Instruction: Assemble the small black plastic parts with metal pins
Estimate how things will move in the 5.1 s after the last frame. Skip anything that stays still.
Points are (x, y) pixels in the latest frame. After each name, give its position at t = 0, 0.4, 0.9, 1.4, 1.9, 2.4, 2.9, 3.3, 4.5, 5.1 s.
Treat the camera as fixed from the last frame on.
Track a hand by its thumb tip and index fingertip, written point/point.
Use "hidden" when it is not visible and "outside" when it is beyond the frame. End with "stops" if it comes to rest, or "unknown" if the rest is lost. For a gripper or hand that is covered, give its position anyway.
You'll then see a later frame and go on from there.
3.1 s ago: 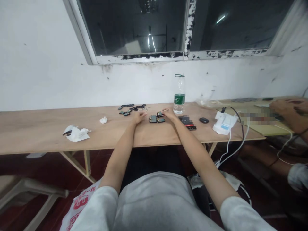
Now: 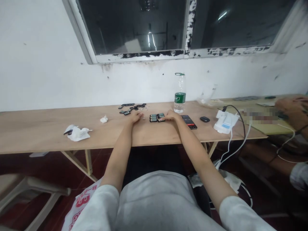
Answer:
right hand: (160, 122)/(167, 119) (159, 121)/(163, 119) (157, 114)/(159, 113) (157, 113)/(160, 113) (157, 113)/(160, 113) (158, 116)/(160, 115) (162, 117)/(165, 118) (160, 118)/(165, 118) (153, 123)/(156, 122) (153, 115)/(156, 114)

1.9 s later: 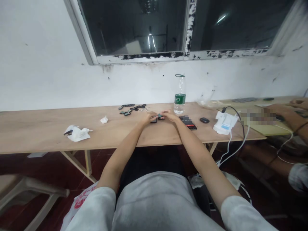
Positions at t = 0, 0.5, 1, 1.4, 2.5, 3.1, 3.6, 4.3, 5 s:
small black plastic part with grey face: (154, 121) (154, 121) (154, 121) (154, 121) (153, 122) (155, 117) (156, 115) (156, 115) (154, 120)
left hand: (158, 117)/(159, 118) (150, 110)/(149, 113) (144, 115)/(142, 114) (145, 120)/(142, 117) (149, 113)/(148, 116) (153, 116)/(154, 116) (154, 116)/(157, 115) (153, 114)/(157, 114) (144, 116)/(144, 114)
right hand: (157, 114)/(160, 114) (158, 117)/(160, 116) (162, 118)/(165, 119) (160, 118)/(165, 119) (153, 123)/(156, 122) (153, 116)/(157, 115) (154, 113)/(159, 112) (155, 112)/(159, 111) (155, 119)/(155, 120)

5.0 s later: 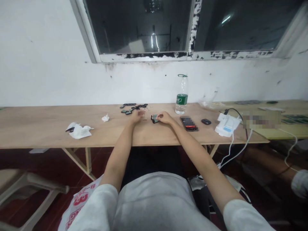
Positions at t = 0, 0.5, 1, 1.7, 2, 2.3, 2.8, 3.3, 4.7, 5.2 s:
left hand: (146, 116)/(145, 114) (146, 121)/(144, 119) (146, 115)/(145, 115) (156, 123)/(155, 123) (157, 121)/(156, 122) (155, 116)/(154, 117) (154, 116)/(157, 115) (154, 114)/(157, 114) (143, 115)/(141, 118) (143, 114)/(140, 117)
right hand: (156, 119)/(157, 120) (159, 119)/(155, 120) (158, 119)/(157, 120) (158, 119)/(157, 117) (158, 113)/(159, 113) (157, 114)/(158, 114) (155, 113)/(158, 113) (155, 111)/(159, 112) (154, 118)/(155, 117) (156, 111)/(155, 111)

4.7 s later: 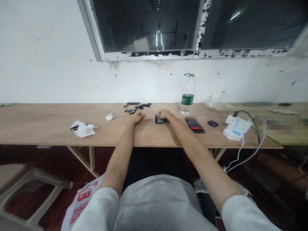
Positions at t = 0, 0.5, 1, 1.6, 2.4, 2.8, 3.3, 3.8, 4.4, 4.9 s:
left hand: (147, 114)/(144, 117) (146, 113)/(143, 116) (147, 113)/(146, 114) (155, 115)/(158, 113) (156, 114)/(159, 114) (145, 112)/(146, 111) (145, 121)/(144, 117) (144, 116)/(143, 118) (143, 118)/(144, 118) (144, 120)/(142, 118)
right hand: (158, 117)/(158, 117) (159, 110)/(159, 110) (159, 114)/(160, 113) (157, 114)/(159, 113) (157, 112)/(160, 112) (164, 112)/(166, 111) (163, 114)/(164, 115) (169, 114)/(167, 115) (170, 117)/(165, 116) (168, 117)/(164, 115)

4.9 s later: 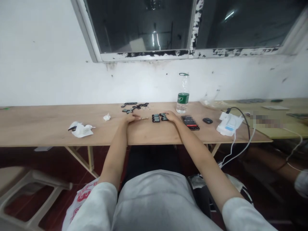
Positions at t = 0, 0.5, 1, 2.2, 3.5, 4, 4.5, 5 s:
small black plastic part with grey face: (163, 116) (164, 115) (164, 111) (157, 111) (164, 115) (157, 115) stops
left hand: (141, 119)/(139, 117) (142, 121)/(140, 120) (146, 114)/(145, 113) (152, 112)/(151, 111) (145, 120)/(142, 119) (153, 113)/(153, 112) (155, 115)/(154, 114) (154, 117)/(152, 116)
right hand: (165, 115)/(161, 114) (167, 115)/(165, 113) (165, 112)/(164, 110) (158, 111)/(158, 110) (163, 117)/(167, 116) unknown

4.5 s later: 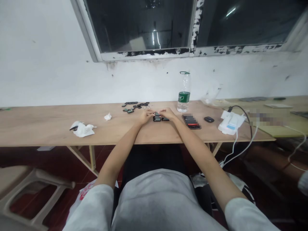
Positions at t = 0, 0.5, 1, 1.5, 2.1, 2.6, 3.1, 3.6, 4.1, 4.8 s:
small black plastic part with grey face: (157, 114) (156, 115) (164, 114) stops
small black plastic part with grey face: (165, 119) (165, 119) (165, 119) (165, 119) (165, 119) (165, 119) (159, 114) (158, 114) (156, 116) (164, 119)
left hand: (156, 114)/(155, 113) (155, 117)/(153, 115) (151, 115)/(149, 115) (149, 117)/(146, 115) (149, 119)/(146, 117) unknown
right hand: (156, 113)/(158, 114) (154, 114)/(157, 115) (165, 113)/(165, 113) (165, 115)/(165, 113) (168, 113)/(169, 114) (165, 122)/(170, 119) (157, 112)/(161, 112) (155, 113)/(159, 113) (155, 115)/(157, 115) (163, 117)/(166, 117)

